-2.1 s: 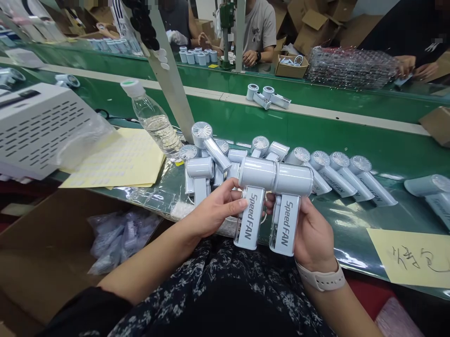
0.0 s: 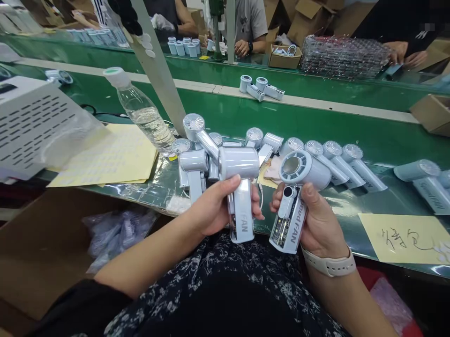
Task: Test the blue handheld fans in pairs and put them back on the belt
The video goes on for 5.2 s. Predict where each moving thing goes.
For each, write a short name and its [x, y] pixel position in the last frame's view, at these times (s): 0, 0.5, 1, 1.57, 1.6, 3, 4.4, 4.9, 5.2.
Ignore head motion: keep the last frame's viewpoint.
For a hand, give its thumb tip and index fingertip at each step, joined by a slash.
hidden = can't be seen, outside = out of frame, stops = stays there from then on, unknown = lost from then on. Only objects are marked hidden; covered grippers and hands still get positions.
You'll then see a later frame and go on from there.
light blue handheld fan: [240, 187] [246, 192] [255, 186] [245, 181] [245, 181] [241, 179] [252, 192] [247, 190] [250, 193]
light blue handheld fan: [297, 195] [390, 163] [394, 169] [404, 182] stops
small black round cover: hidden hidden hidden hidden hidden [273, 210] [260, 216] [263, 212] hidden
left hand: [242, 174]/[257, 192] [246, 186]/[264, 197] [265, 205]/[265, 179] [249, 195]/[259, 183] [249, 195]/[259, 183] [241, 186]/[256, 184] [263, 224]/[257, 209] [262, 220]/[254, 203] [258, 223]/[249, 209]
right hand: [305, 182]/[285, 190] [358, 168]/[400, 154] unknown

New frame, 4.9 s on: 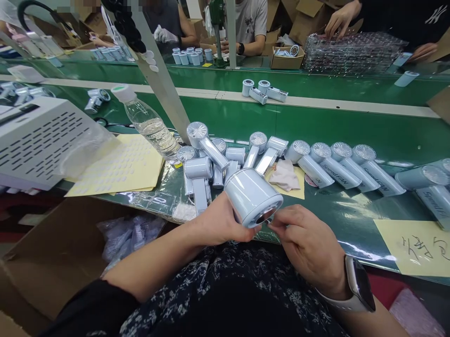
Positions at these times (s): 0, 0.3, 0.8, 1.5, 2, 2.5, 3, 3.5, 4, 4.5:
light blue handheld fan: [252, 198] [254, 201] [252, 200] [249, 204] [266, 221] [259, 210] [249, 200] [241, 219] [248, 295] [247, 300]
small black round cover: [269, 221] hidden hidden hidden hidden hidden [260, 226] [263, 234] [267, 244] [266, 247]
left hand: [267, 231]/[259, 213] [264, 233]/[254, 218] [266, 233]/[258, 218] [265, 228]/[252, 206] [260, 234]/[257, 204] [254, 236]/[254, 201] [259, 233]/[255, 212] [215, 234]/[258, 221] [270, 241]/[266, 237] [269, 250]/[263, 245]
right hand: [276, 227]/[272, 243] [272, 229]/[268, 245] [268, 226]/[273, 248] [273, 220]/[275, 217] [271, 227]/[272, 205] [268, 222]/[267, 204] [267, 226]/[278, 213] [284, 249]/[273, 263] [283, 241]/[276, 264] [291, 265]/[275, 279]

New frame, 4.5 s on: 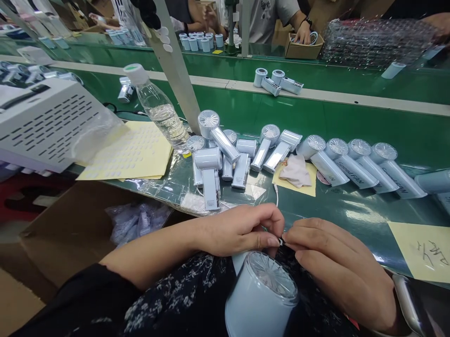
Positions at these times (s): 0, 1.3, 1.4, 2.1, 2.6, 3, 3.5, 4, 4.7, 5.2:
light blue handheld fan: [260, 292] [260, 285] [260, 286] [249, 280] [248, 281] [245, 280] [257, 213] [264, 201] [264, 199] [264, 196]
small black round cover: [281, 241] [281, 234] [281, 235] [275, 235] [276, 232] [285, 234] [298, 206] [270, 207] [270, 208] [266, 202]
left hand: [284, 244]/[277, 239] [281, 237]/[278, 235] [281, 238]/[277, 236] [284, 231]/[270, 235] [283, 230]/[269, 235] [278, 227]/[266, 233] [241, 173]/[270, 201] [259, 181]/[264, 187] [262, 186]/[263, 187] [265, 186]/[262, 181]
right hand: [309, 261]/[292, 273] [298, 240]/[286, 256] [296, 241]/[285, 255] [291, 245]/[282, 259] [292, 244]/[283, 257] [294, 240]/[285, 252] [298, 205]/[311, 199] [273, 203]/[290, 199] [274, 205]/[291, 200] [271, 204]/[286, 192]

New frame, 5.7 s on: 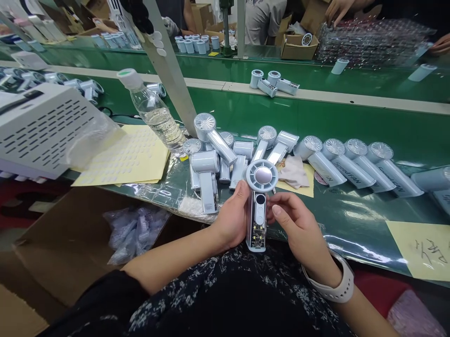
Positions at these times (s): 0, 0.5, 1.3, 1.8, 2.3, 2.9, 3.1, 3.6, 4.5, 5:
light blue handheld fan: [259, 201] [299, 185] [339, 206] hidden hidden [436, 175] [431, 170] outside stops
light blue handheld fan: [206, 175] [206, 175] [206, 175] [206, 175] [206, 175] [206, 175] [206, 175] [206, 175] [232, 181] [209, 179]
light blue handheld fan: [281, 148] [281, 148] [281, 148] [281, 148] [281, 148] [281, 148] [281, 148] [281, 148] [255, 169] [231, 168]
white charging cable: [275, 194] [275, 194] [275, 194] [275, 194] [275, 194] [275, 194] [275, 194] [275, 194] [263, 218] [258, 228]
left hand: [251, 173]/[259, 186] [265, 193]/[267, 172] [272, 203]/[270, 197] [273, 210]/[276, 206] [272, 220]/[278, 220] [273, 223]/[279, 223] [273, 225]/[280, 225] [227, 195]/[222, 181] [218, 175]/[245, 174] [188, 172]/[222, 179]
right hand: [271, 203]/[269, 200] [297, 192]/[286, 183] [305, 195]/[276, 203] unknown

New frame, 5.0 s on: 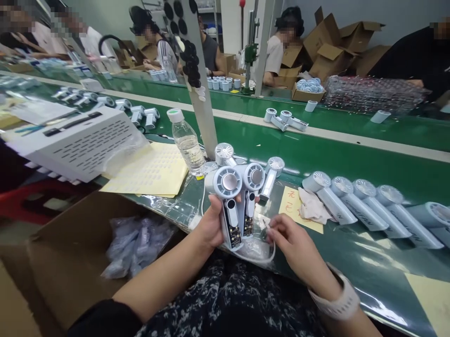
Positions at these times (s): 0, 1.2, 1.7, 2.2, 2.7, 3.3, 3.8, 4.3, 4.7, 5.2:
light blue handheld fan: [229, 201] [230, 196] [222, 197] [224, 196] [234, 208] [266, 260] [261, 248] [255, 201] [263, 212] [262, 208]
light blue handheld fan: [250, 195] [250, 186] [245, 191] [247, 190] [253, 200] [293, 281] [284, 261] [310, 217] [308, 221] [298, 219]
white charging cable: [269, 256] [231, 270] [237, 264] [246, 269] [213, 213] stops
small whitish wiping cloth: [314, 207] [314, 207] [314, 207] [314, 207] [310, 202] [301, 237] [298, 197] [288, 205] [279, 212] [279, 212]
left hand: [215, 194]/[239, 203] [208, 191]/[242, 205] [202, 178]/[233, 201] [202, 189]/[237, 203] [216, 195]/[244, 214] [267, 227]/[276, 275] [254, 216]/[267, 263] [257, 216]/[264, 204] [273, 240]/[275, 217] [274, 234]/[269, 216]
right hand: [268, 225]/[267, 228] [247, 238]/[247, 255] [250, 238]/[250, 257] [256, 230]/[251, 246] [314, 207]/[311, 211] [292, 254]/[267, 216] [298, 191]/[292, 181] [285, 254]/[285, 217] [297, 241]/[291, 226] [290, 237]/[284, 224]

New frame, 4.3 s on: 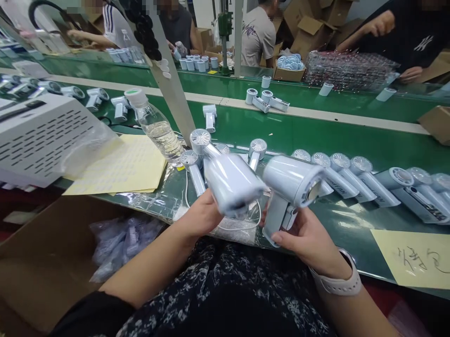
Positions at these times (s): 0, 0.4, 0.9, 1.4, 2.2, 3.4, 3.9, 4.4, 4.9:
light blue handheld fan: [231, 185] [239, 195] [239, 192] [235, 193] [242, 196] [243, 204] [255, 205] stops
light blue handheld fan: [288, 195] [286, 200] [277, 199] [276, 205] [278, 203] [286, 214] [291, 209] [285, 210] [283, 212]
small whitish wiping cloth: [266, 185] [257, 193] stops
left hand: [232, 200]/[242, 187] [250, 222]/[253, 199] [252, 216]/[248, 199] [247, 205]/[245, 195] [252, 208]/[251, 202] [243, 201]/[255, 203] [252, 216]/[255, 197] [252, 212]/[252, 198] [250, 211]/[246, 201]
right hand: [264, 233]/[265, 198] [275, 219]/[270, 206] [268, 216]/[264, 205] [273, 211]/[265, 212] [276, 210]/[265, 214] [289, 202]/[275, 213] [300, 201]/[292, 185] [288, 201]/[278, 191] [288, 204]/[276, 198]

